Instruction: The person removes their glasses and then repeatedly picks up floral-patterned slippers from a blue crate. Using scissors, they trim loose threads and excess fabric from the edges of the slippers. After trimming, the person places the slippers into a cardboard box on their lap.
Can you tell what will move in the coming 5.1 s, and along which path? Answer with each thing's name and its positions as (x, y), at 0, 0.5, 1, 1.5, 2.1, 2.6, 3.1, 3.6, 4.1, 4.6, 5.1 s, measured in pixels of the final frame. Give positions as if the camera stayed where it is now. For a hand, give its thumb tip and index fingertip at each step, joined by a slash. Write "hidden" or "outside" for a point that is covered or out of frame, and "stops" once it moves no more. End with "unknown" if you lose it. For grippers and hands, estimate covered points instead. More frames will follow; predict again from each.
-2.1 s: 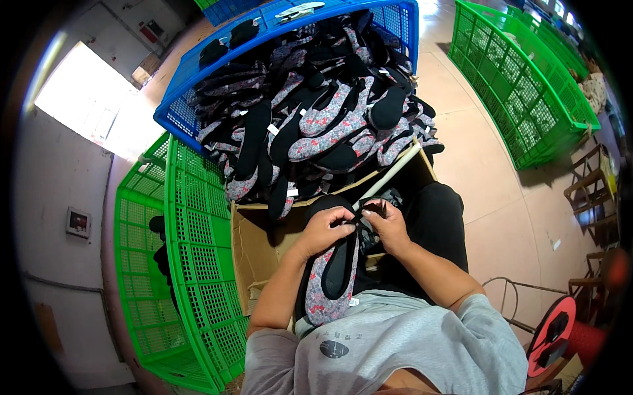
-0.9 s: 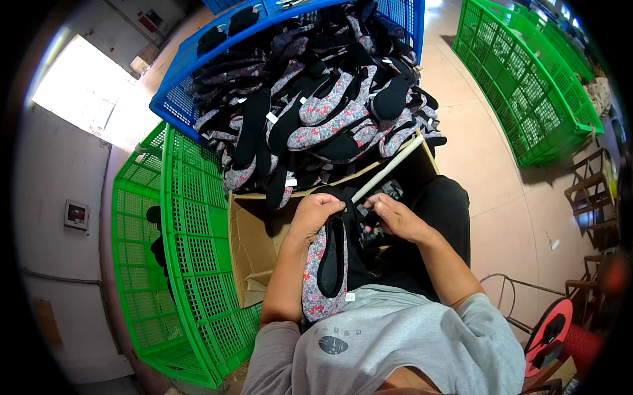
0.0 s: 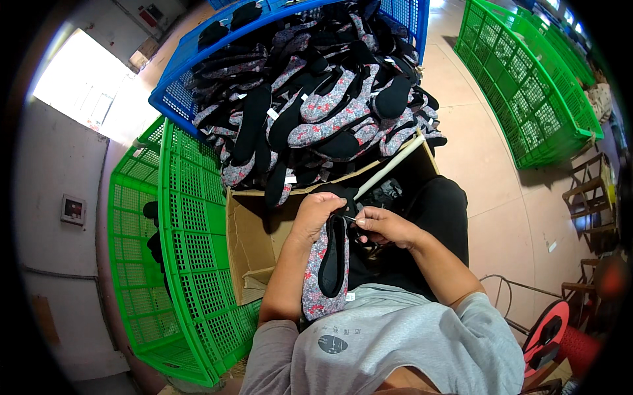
left hand: (343, 201)/(344, 206) (348, 202)/(349, 207) (350, 202)/(351, 207) (350, 202)/(351, 208) (351, 202)/(352, 207) (352, 202)/(352, 207) (352, 202)/(352, 208) (351, 200)/(351, 207) (327, 200)/(332, 202) (315, 229)/(314, 214) (328, 228)/(329, 219)
right hand: (358, 220)/(358, 227) (354, 217)/(357, 224) (354, 217)/(358, 223) (353, 217)/(358, 224) (353, 216)/(359, 223) (354, 216)/(357, 223) (353, 216)/(358, 222) (354, 213)/(359, 220) (357, 213)/(356, 220) (354, 218)/(353, 223) (348, 230)/(348, 227)

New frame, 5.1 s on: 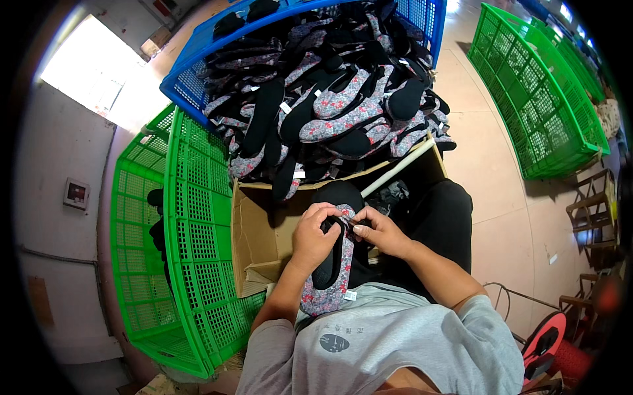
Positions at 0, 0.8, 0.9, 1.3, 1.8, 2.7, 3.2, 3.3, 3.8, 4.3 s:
floral slipper with black sole: (329, 263) (331, 263) (331, 263) (331, 263) (332, 263) (341, 272) (346, 260) (346, 260) (350, 258) (352, 260)
small dark scissors: (352, 222) (353, 224) (353, 224) (352, 224) (370, 206) (369, 211) (368, 206) (368, 205) (376, 200) (377, 207)
left hand: (336, 225)/(337, 216) (337, 225)/(338, 215) (338, 225)/(338, 215) (337, 225)/(337, 216) (342, 227)/(336, 205) (353, 235)/(347, 213) (342, 224)/(342, 211) (343, 223)/(342, 209) (349, 221)/(353, 198) (351, 223)/(359, 203)
right hand: (355, 228)/(355, 225) (355, 230)/(356, 225) (355, 230)/(357, 225) (354, 230)/(357, 226) (363, 210)/(365, 203) (357, 225)/(364, 203) (367, 224)/(370, 197) (366, 223)/(368, 197) (375, 212)/(369, 196) (383, 218)/(371, 206)

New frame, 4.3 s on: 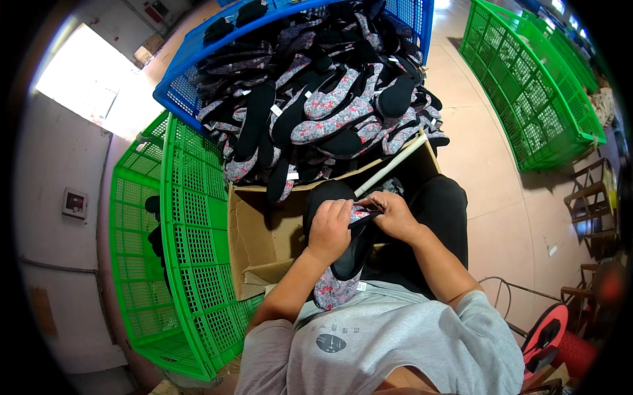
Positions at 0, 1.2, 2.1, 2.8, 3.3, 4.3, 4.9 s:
small dark scissors: (370, 205) (363, 209) (374, 205) (372, 204) (371, 201) (352, 213) (351, 211)
left hand: (344, 222)/(351, 202) (336, 230)/(354, 231) (354, 228)/(346, 213) (344, 217)/(341, 207) (336, 206)/(335, 204) (342, 201)/(340, 198) (344, 201)/(341, 197)
right hand: (376, 216)/(363, 205) (354, 231)/(351, 225) (358, 211)/(357, 206) (357, 212)/(354, 207) (361, 205)/(354, 201) (356, 217)/(359, 214) (355, 216)/(359, 212)

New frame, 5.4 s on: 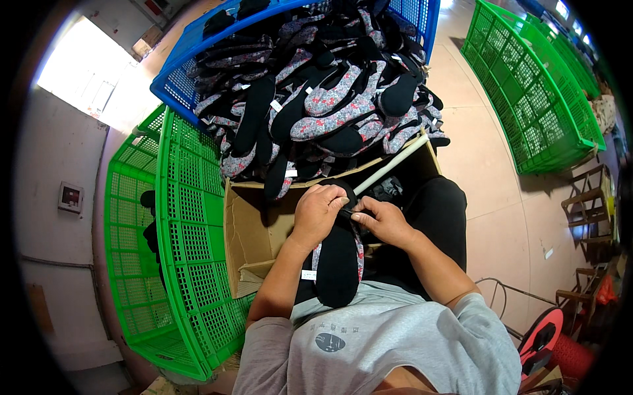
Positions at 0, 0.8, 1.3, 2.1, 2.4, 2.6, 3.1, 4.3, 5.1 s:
floral slipper with black sole: (338, 255) (338, 255) (336, 254) (337, 254) (336, 254) (333, 253) (331, 252) (309, 214) (328, 229)
small dark scissors: (351, 211) (360, 213) (360, 214) (362, 215) (361, 218) (361, 217) (362, 216) (358, 231) (362, 212)
left hand: (344, 200)/(342, 196) (345, 166)/(340, 164) (314, 214)/(313, 204) (317, 222)/(310, 218) (314, 226)/(308, 224) (310, 229)/(305, 225) (301, 229)/(298, 226) (269, 201)/(280, 196) (326, 217)/(327, 197)
right hand: (355, 217)/(359, 213) (349, 227)/(354, 214) (351, 222)/(355, 213) (351, 231)/(357, 212) (352, 235)/(355, 213) (355, 232)/(355, 212) (355, 229)/(357, 210) (348, 249)/(343, 222) (349, 225)/(350, 219)

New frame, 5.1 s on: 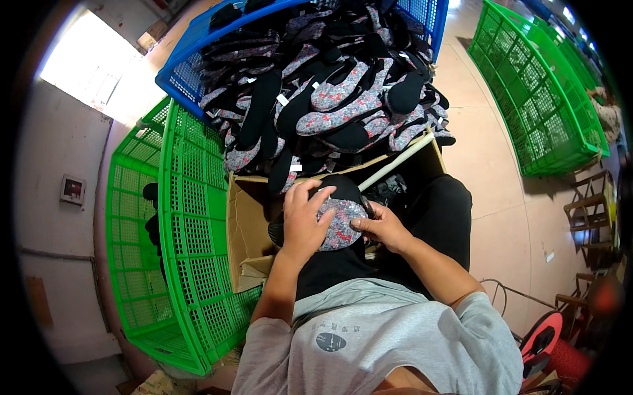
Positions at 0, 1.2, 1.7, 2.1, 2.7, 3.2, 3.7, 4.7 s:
left hand: (331, 213)/(332, 192) (349, 197)/(348, 194) (350, 197)/(350, 196) (352, 198)/(352, 198) (353, 199)/(353, 198) (352, 200)/(352, 199) (354, 200)/(353, 198) (339, 184)/(340, 153)
right hand: (353, 221)/(354, 215) (370, 212)/(369, 209) (365, 219)/(362, 212) (364, 218)/(361, 213) (365, 219)/(362, 215) (365, 219)/(362, 215) (365, 219)/(361, 216) (359, 227)/(357, 213)

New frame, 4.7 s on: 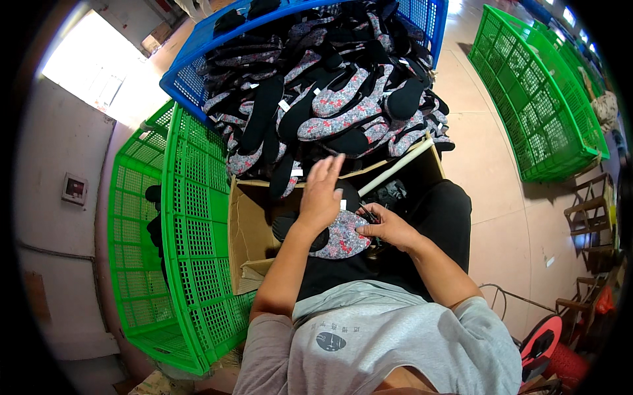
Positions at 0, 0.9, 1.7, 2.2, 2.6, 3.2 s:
floral slipper with black sole: (331, 235) (340, 220) (402, 193) (375, 221) (355, 217) (355, 225)
small dark scissors: (369, 214) (366, 235) (442, 189) (393, 227) (363, 231) (368, 211)
left hand: (339, 188)/(340, 158) (330, 228)/(332, 211) (385, 202)/(382, 189) (361, 213)/(367, 218) (336, 217)/(342, 219) (342, 212)/(332, 215)
right hand: (358, 231)/(357, 216) (369, 206)/(362, 218) (417, 195)/(418, 180) (383, 237)/(384, 215) (358, 243)/(355, 224) (355, 219)/(357, 208)

